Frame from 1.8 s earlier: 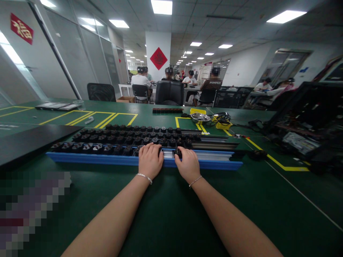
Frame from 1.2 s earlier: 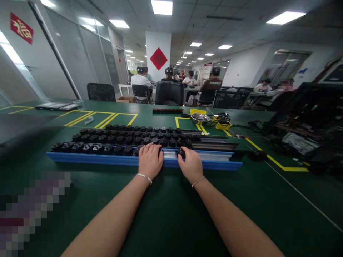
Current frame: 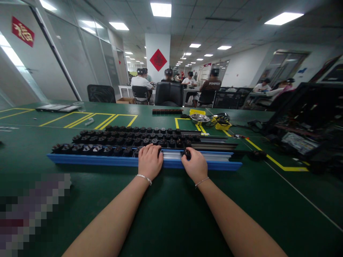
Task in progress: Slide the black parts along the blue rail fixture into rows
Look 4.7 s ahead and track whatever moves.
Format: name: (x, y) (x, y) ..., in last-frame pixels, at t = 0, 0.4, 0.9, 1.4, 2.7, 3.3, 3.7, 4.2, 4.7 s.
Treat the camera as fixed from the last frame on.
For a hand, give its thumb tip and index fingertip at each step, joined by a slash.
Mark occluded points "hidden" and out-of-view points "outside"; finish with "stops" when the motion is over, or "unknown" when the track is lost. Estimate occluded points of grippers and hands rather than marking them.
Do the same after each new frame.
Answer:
black plastic wheel part: (187, 153) (189, 154) (191, 153) (193, 154) (198, 154) (201, 154) (202, 154) (204, 155) (206, 155)
right hand: (186, 155)/(186, 149) (187, 155)/(187, 149) (190, 156)/(189, 149) (192, 156)/(191, 149) (196, 155)/(197, 149) (200, 155)/(201, 150) (200, 156)/(203, 154) (201, 156)/(204, 158) (204, 156)/(207, 157)

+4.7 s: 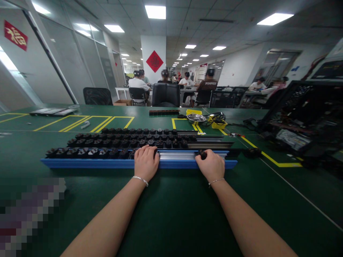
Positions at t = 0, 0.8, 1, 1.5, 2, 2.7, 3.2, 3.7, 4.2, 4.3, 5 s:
black plastic wheel part: (203, 154) (210, 154) (211, 154) (215, 154) (219, 154) (224, 154) (228, 154) (231, 154) (235, 154) (236, 154) (241, 153)
right hand: (200, 155)/(203, 157) (206, 155)/(210, 156) (208, 155)/(211, 156) (212, 155)/(215, 155) (215, 155)/(218, 154) (221, 154)/(224, 154) (224, 154)/(227, 154) (227, 154)/(230, 154) (229, 154)/(233, 154) (230, 154)/(234, 154) (236, 152)/(239, 153)

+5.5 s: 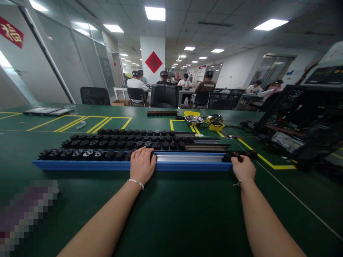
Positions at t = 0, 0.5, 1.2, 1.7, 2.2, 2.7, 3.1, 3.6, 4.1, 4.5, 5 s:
black plastic wheel part: (239, 158) (249, 158) (260, 157) stops
black plastic wheel part: (152, 153) (152, 153) (152, 153) (152, 153) (150, 155) (152, 156) (154, 156) (157, 156) (161, 156) (162, 156) (164, 156)
left hand: (154, 156)/(154, 151) (155, 156)/(155, 151) (155, 157)/(155, 151) (147, 158)/(152, 149) (144, 159)/(144, 150) stops

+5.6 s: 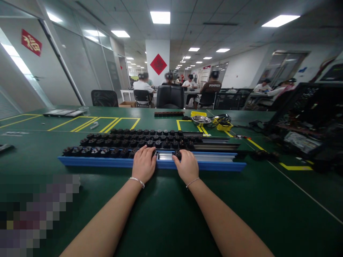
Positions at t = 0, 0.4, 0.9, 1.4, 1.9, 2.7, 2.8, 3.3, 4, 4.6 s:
black plastic wheel part: (178, 155) (181, 154) (183, 155) (186, 155) (188, 155) (193, 156) (193, 155) (197, 155) (199, 155) (201, 155)
right hand: (175, 155)/(178, 153) (178, 155)/(181, 153) (180, 155)/(183, 153) (183, 156)/(186, 153) (185, 155)/(188, 153) (190, 155)/(192, 154) (190, 155)/(193, 154) (194, 155)/(196, 155) (196, 156)/(198, 155) (198, 155)/(200, 154)

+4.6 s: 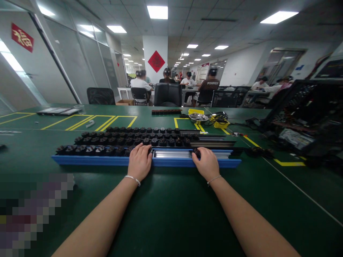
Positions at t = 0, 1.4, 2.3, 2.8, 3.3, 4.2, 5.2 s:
black plastic wheel part: (197, 153) (207, 153) (211, 153) (213, 153) (216, 153) (223, 153) (233, 153)
right hand: (194, 153)/(196, 151) (203, 153)/(205, 151) (207, 153)/(209, 152) (209, 153)/(210, 152) (212, 153)/(213, 153) (219, 153)/(220, 152) (228, 153)/(229, 152)

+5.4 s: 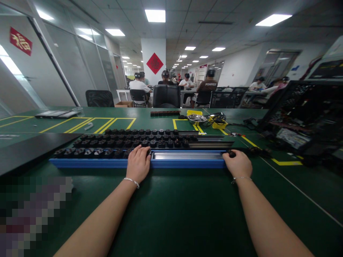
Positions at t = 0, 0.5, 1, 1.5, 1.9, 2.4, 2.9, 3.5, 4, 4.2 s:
black plastic wheel part: (232, 153) (235, 154) (239, 154) (263, 157) (281, 163) (275, 163) stops
black plastic wheel part: (148, 153) (148, 153) (148, 153) (148, 153) (148, 153) (148, 153) (148, 153) (148, 152) (153, 152) (155, 153)
left hand: (149, 155)/(150, 148) (149, 155)/(149, 148) (149, 155)/(149, 148) (149, 156)/(149, 148) (149, 155)/(150, 148) (149, 156)/(150, 148) (142, 153)/(145, 148) stops
right hand: (227, 154)/(229, 153) (229, 154)/(232, 152) (233, 153)/(236, 153) (256, 157)/(260, 157) (279, 164)/(280, 165) (281, 158)/(286, 152) (165, 160)/(161, 150) (147, 156)/(148, 150) (152, 155)/(153, 150) (154, 155)/(155, 149)

